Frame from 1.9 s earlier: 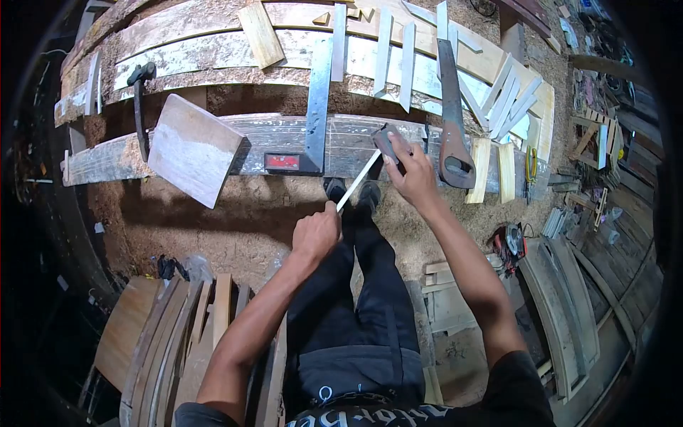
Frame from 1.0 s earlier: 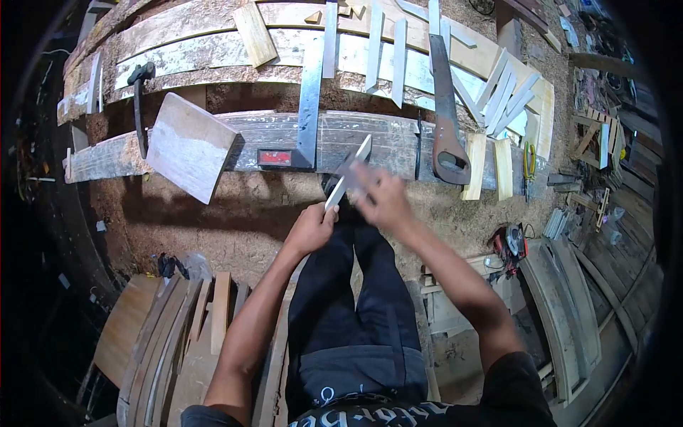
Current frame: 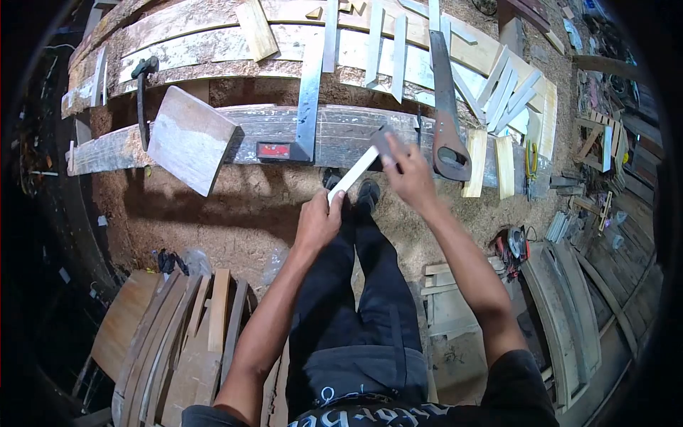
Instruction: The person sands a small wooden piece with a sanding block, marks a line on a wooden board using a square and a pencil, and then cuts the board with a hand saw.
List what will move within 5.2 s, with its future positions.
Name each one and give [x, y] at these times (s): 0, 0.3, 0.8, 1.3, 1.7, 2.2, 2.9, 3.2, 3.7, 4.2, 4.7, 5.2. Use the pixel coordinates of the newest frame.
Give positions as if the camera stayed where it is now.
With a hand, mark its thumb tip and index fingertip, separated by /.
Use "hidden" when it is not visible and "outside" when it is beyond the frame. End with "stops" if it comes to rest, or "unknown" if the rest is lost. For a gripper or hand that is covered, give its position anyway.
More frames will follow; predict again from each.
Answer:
thin pale wooden strip: [355, 173] [356, 172] [354, 173] [361, 170] [361, 170] [367, 168] [364, 155] [365, 142] [364, 133] stops
dark sanding block: [387, 147] [390, 153] [380, 157] [361, 184] [366, 179] [377, 151] [379, 155] [382, 139] [372, 137] [379, 134] [374, 130] [379, 92]
left hand: [340, 192]/[327, 205] [338, 194]/[328, 205] [335, 191]/[328, 206] [341, 197]/[335, 205] [339, 195]/[334, 204] [356, 193]/[354, 201] [356, 180]/[353, 190] [357, 173]/[351, 183] [361, 156]/[351, 127] unknown
right hand: [386, 164]/[386, 136] [390, 167]/[391, 140] [377, 173]/[381, 145] [367, 202]/[357, 177] [371, 195]/[366, 169] [373, 174]/[378, 140] [374, 176]/[378, 143] [378, 159]/[376, 128] [369, 152]/[369, 124] [371, 148]/[378, 123] [366, 145]/[372, 121] [374, 106]/[376, 86]

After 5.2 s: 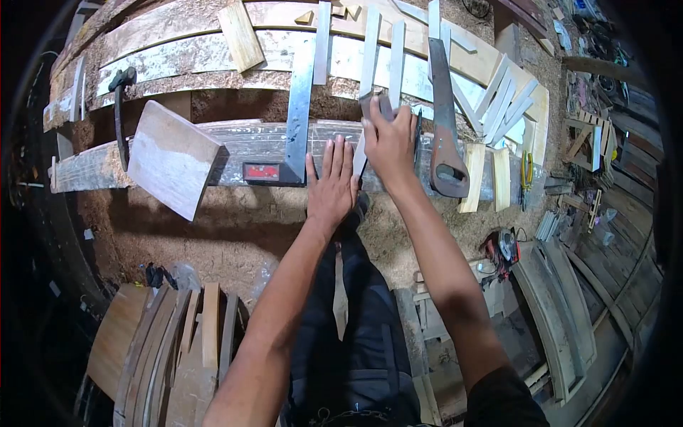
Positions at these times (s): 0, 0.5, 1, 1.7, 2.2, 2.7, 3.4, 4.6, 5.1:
thin pale wooden strip: [362, 153] [361, 152] [359, 147] [355, 135] [345, 194] [347, 198] [351, 193] [350, 194] [338, 209]
dark sanding block: [377, 108] [379, 109] [368, 143] [400, 167] [397, 175] [371, 188] [363, 167] [371, 165] [371, 188]
left hand: [355, 176]/[347, 145] [354, 175]/[346, 144] [355, 174]/[346, 142] [362, 138]/[352, 123] [363, 183]/[351, 184] [356, 194]/[349, 199] [355, 196]/[345, 198] [357, 194]/[346, 201] [357, 195]/[341, 202]
right hand: [371, 124]/[373, 101] [369, 128]/[370, 111] [364, 153]/[367, 127] [397, 178]/[410, 156] [397, 187]/[406, 162] [372, 203]/[367, 179] [363, 188]/[353, 160] [378, 180]/[366, 157] [379, 207]/[362, 185]

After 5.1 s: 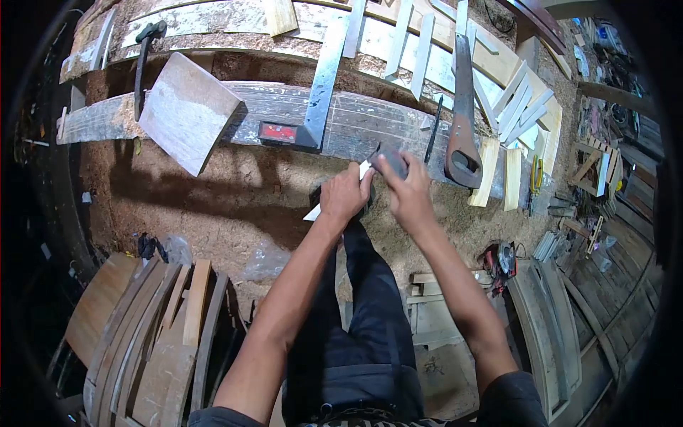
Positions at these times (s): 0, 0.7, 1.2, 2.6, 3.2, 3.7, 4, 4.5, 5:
thin pale wooden strip: [350, 181] [364, 167] [357, 170] [371, 140] [371, 140] [371, 140] [370, 139] [368, 135] [373, 140]
dark sanding block: [388, 161] [393, 134] [382, 162] [374, 155] [385, 94] [374, 130] [373, 95] [383, 127] [403, 101]
left hand: [371, 170]/[354, 176] [369, 167]/[358, 177] [359, 161]/[360, 176] [365, 171]/[367, 188] [364, 172]/[364, 192] [364, 172]/[368, 186] [364, 172]/[366, 187] [366, 168]/[370, 185] [359, 157]/[365, 187]
right hand: [394, 182]/[379, 155] [395, 151]/[387, 127] [385, 180]/[373, 154] [377, 166]/[365, 143] [390, 120]/[374, 91] [381, 148]/[366, 124] [379, 120]/[363, 95] [381, 150]/[372, 127] [404, 114]/[408, 89]

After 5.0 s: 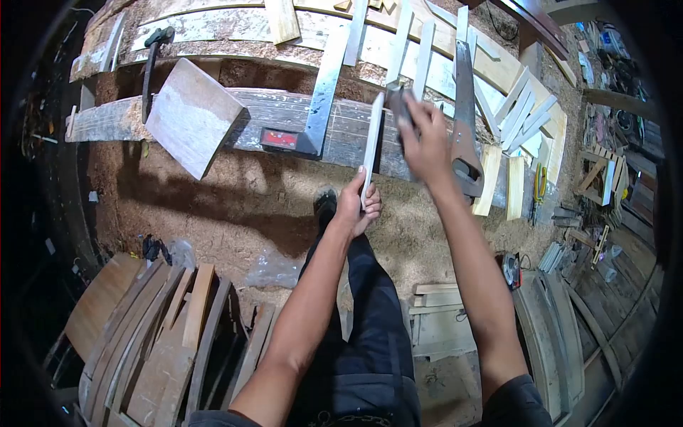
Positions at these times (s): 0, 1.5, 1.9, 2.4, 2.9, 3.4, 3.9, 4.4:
thin pale wooden strip: [372, 147] [378, 139] [378, 136] [375, 136] [377, 144] [377, 144] [364, 124] [389, 205]
dark sanding block: [401, 108] [371, 161] [374, 157] [374, 147] [422, 136] [423, 163] [428, 146] [413, 147]
left hand: [359, 165]/[364, 194] [358, 166]/[375, 184] [359, 162]/[377, 185] [359, 161]/[373, 183] [364, 155]/[380, 187] [383, 169]/[390, 178] [377, 162]/[371, 155] [383, 176]/[384, 169]
right hand: [403, 121]/[406, 96] [373, 176]/[359, 149] [381, 171]/[367, 143] [378, 166]/[365, 142] [426, 134]/[433, 124] [427, 166]/[433, 152] [442, 144]/[427, 142] [418, 142]/[401, 145]

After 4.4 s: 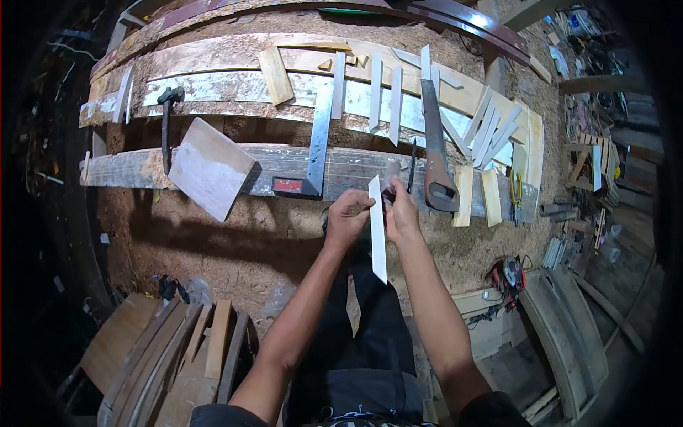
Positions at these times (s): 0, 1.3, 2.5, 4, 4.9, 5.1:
thin pale wooden strip: [378, 228] [351, 217] [354, 218] [353, 208] stops
dark sanding block: [392, 180] [368, 185] [367, 200] [363, 183] [358, 217] [364, 175]
left hand: [371, 207]/[370, 201] [348, 205]/[354, 220] [350, 209]/[356, 223] [343, 220]/[361, 225] [343, 222]/[352, 234] [338, 217]/[356, 223]
right hand: [395, 176]/[383, 180] [370, 199]/[362, 180] [374, 216]/[364, 198] [365, 201]/[357, 184] [360, 234]/[353, 216] [368, 192]/[362, 175]

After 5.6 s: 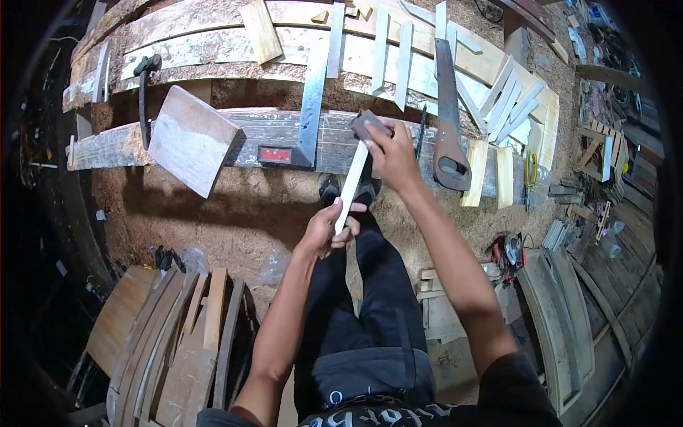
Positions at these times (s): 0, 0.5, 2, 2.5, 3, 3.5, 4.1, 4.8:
dark sanding block: [370, 128] [349, 195] [362, 131] [386, 140] [366, 159] [363, 171] [384, 163] [371, 155]
left hand: [339, 196]/[361, 211] [342, 194]/[349, 218] [340, 190]/[348, 219] [355, 181]/[353, 201] [358, 182]/[355, 192] [358, 182]/[357, 191] [359, 184]/[352, 190] [359, 183]/[353, 187]
right hand: [371, 142]/[372, 122] [358, 212]/[341, 192] [363, 147]/[358, 125] [386, 151]/[387, 129] [370, 176]/[361, 149] [365, 190]/[354, 166] [386, 179]/[386, 155] [370, 174]/[367, 150]

